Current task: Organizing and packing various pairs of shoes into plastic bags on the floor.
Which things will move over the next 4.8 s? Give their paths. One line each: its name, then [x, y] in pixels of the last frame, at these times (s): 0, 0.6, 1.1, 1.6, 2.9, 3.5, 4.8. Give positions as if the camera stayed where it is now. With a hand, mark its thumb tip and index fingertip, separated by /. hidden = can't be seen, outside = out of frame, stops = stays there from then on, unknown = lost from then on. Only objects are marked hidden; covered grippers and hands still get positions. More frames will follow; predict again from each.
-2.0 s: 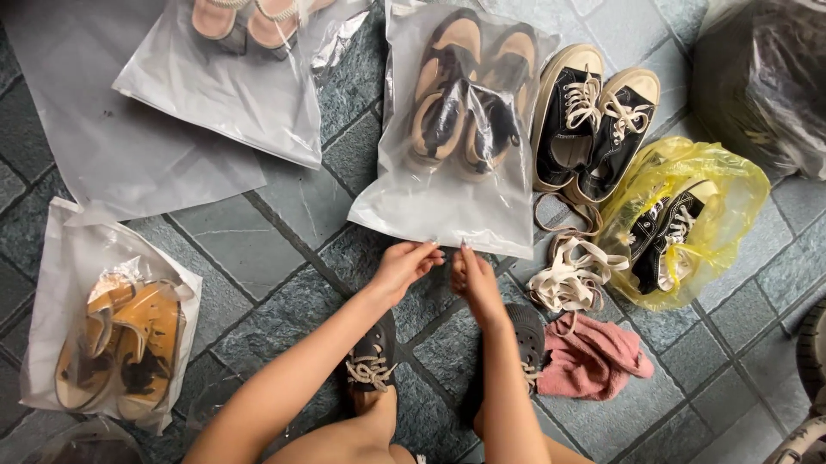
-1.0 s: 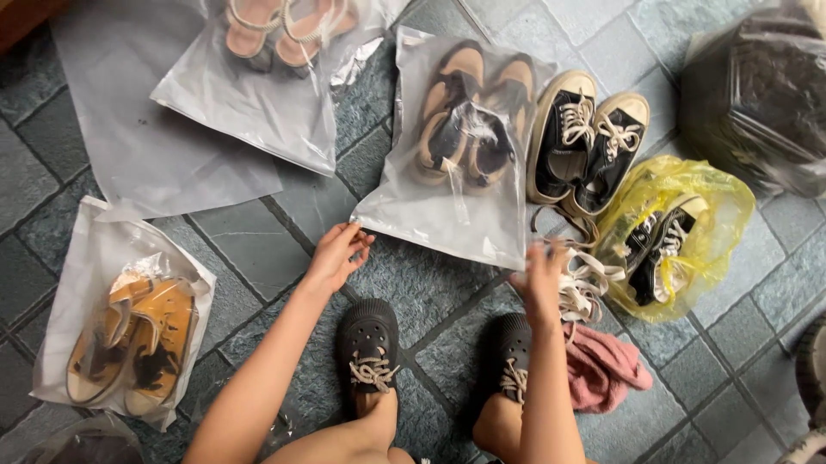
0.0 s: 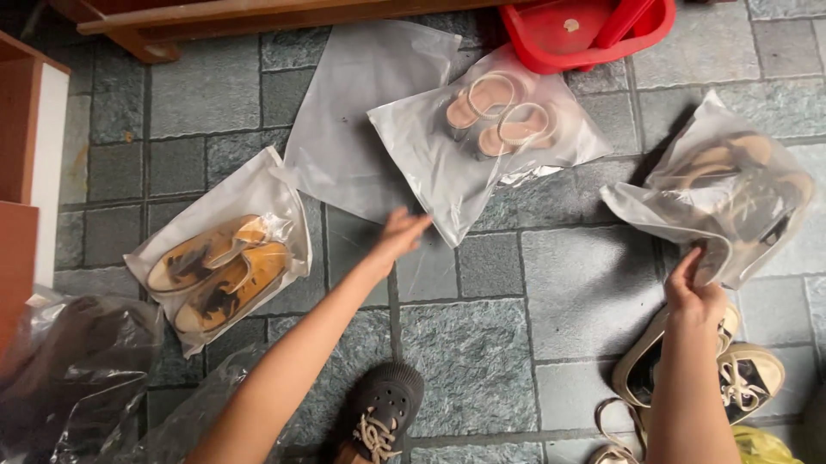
frosted zip bag with beige and black shoes: [716, 200] [759, 264] stops
frosted zip bag with pink sandals: [488, 135] [537, 228] [657, 161] [614, 210] stops
empty frosted zip bag: [355, 116] [355, 116] [355, 116] [470, 188] [471, 177] stops
yellow plastic bag: [761, 449] [761, 449] [761, 449] [761, 449] [761, 449] [761, 449] outside
left hand: [429, 220]/[410, 210] [489, 296]/[487, 258] [376, 215]/[369, 231] [502, 285]/[509, 297] [451, 295]/[451, 295] [459, 330]/[462, 329] outside
right hand: [710, 260]/[711, 245] [560, 242]/[543, 247] [710, 193]/[691, 191] [521, 285]/[512, 286] outside outside outside

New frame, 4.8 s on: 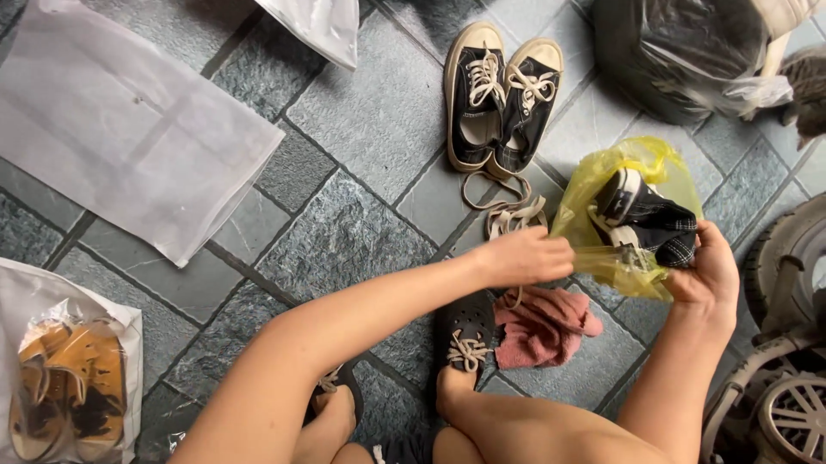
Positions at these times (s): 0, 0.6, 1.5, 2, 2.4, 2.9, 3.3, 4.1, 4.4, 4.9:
yellow plastic bag: [626, 219] [608, 221] [530, 158] stops
black high-top sneaker with white laces: [641, 204] [622, 190] [403, 180] [287, 174] [263, 166] [258, 156] [258, 156] [267, 157] [268, 165] [277, 196]
black high-top sneaker with white laces: [652, 242] [622, 231] [442, 194] [341, 174] [346, 167] [353, 156] [349, 154] [344, 159] [345, 165] [356, 164]
left hand: [553, 260]/[559, 255] [549, 297]/[555, 290] [466, 305]/[491, 277] [286, 255]/[275, 243] [313, 214]/[288, 207] [340, 204]/[328, 202] [342, 205]/[333, 203] [300, 215]/[282, 211] [277, 216]/[263, 203] [232, 204]/[248, 197]
right hand: [688, 223]/[681, 223] [671, 195]/[656, 196] unknown

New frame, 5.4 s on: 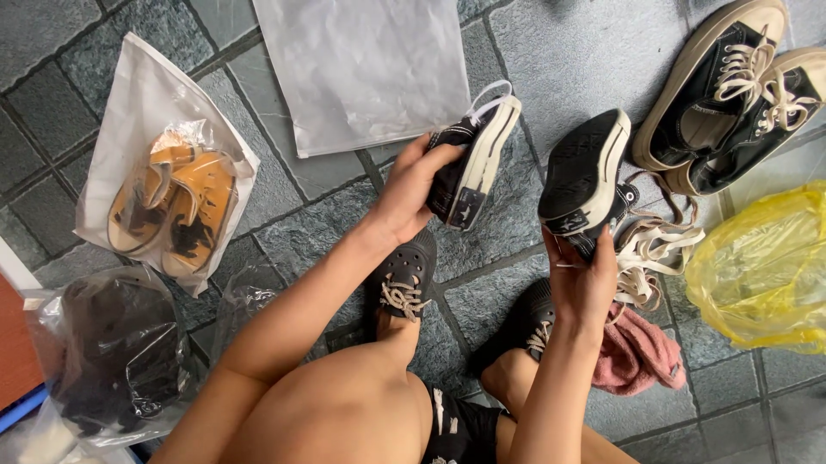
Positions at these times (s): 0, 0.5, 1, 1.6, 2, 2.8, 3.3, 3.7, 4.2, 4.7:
black high-top sneaker with white laces: [471, 161] [484, 174] [487, 174] [495, 127] [497, 127] [504, 141] stops
black high-top sneaker with white laces: [587, 178] [575, 179] [572, 176] [584, 151] [588, 148] [593, 150] stops
left hand: [457, 146]/[468, 140] [473, 151]/[488, 159] [478, 151]/[492, 160] [492, 185]/[485, 163] [493, 189]/[484, 172] [490, 189]/[489, 188] stops
right hand: [607, 228]/[588, 203] [605, 228]/[579, 205] [604, 222]/[577, 201] [577, 217]/[584, 204] [553, 199]/[586, 189] [563, 206]/[585, 193] [564, 204]/[588, 191] [565, 204]/[589, 190] [563, 205]/[589, 190] [551, 202]/[590, 188]

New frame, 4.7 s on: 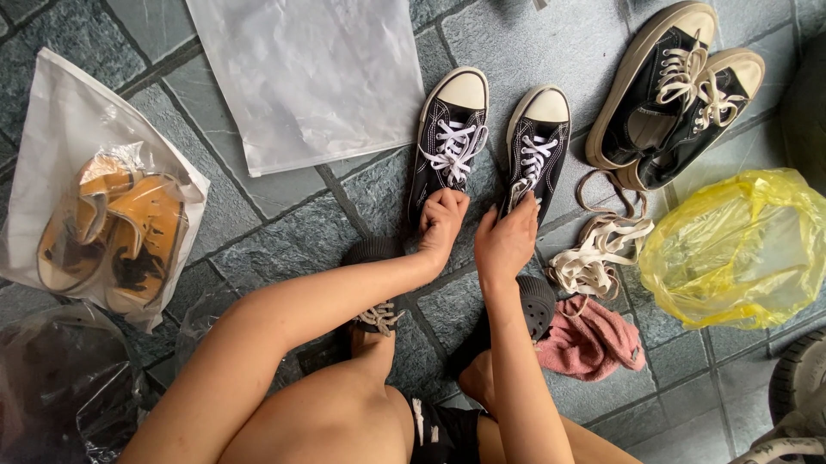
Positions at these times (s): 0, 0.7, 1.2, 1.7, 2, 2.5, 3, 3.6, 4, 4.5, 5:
black high-top sneaker with white laces: [536, 151] [535, 150] [536, 150] [537, 151] [537, 151] [538, 150] [537, 150] [539, 147] [547, 154] stops
right hand: [496, 207]/[531, 192] [494, 208]/[532, 191] [495, 208]/[531, 192] [495, 208]/[532, 191] [495, 207]/[532, 191] [495, 207]/[532, 190] [498, 208]/[532, 190] [508, 212]/[532, 190] [514, 212]/[541, 193] stops

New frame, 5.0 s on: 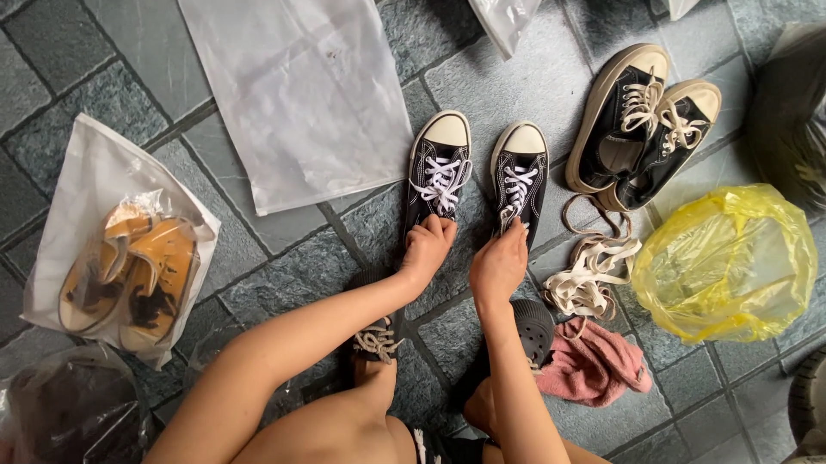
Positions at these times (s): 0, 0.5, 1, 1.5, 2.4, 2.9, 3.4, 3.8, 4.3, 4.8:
black high-top sneaker with white laces: [438, 178] [434, 167] [430, 175] [425, 160] [432, 162] [429, 164] [426, 159] [431, 160] [432, 167] [433, 161]
black high-top sneaker with white laces: [519, 183] [510, 175] [501, 177] stops
left hand: [432, 226]/[430, 225] [438, 239]/[418, 226] [433, 223]/[407, 201] [442, 217]/[412, 201] [471, 185]/[467, 184] [473, 181]/[472, 166] [456, 151]/[460, 152] [447, 145]/[453, 147] [435, 137]/[443, 143] [436, 160]/[432, 139]
right hand: [498, 237]/[517, 218] [505, 198]/[513, 196] [422, 174]/[429, 171] [496, 167]/[498, 172] [531, 165]/[524, 170] [519, 178]/[514, 183] [459, 185]/[465, 182] [447, 180]/[448, 183] [441, 186]/[447, 189] [457, 178]/[452, 178]

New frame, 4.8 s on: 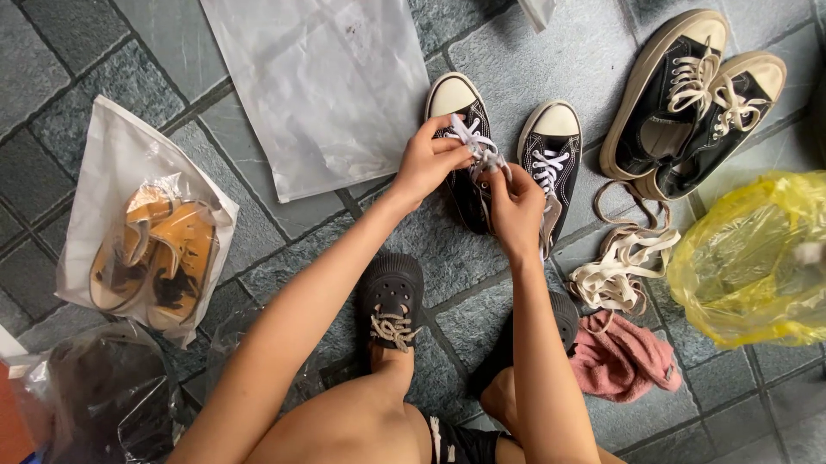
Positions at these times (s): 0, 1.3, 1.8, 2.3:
left hand: [468, 148]/[464, 123] [469, 150]/[473, 135] [461, 143]/[470, 140] [471, 170]/[477, 162]
right hand: [491, 169]/[486, 168] [501, 166]/[512, 161] [503, 171]/[508, 157] [484, 176]/[490, 168]

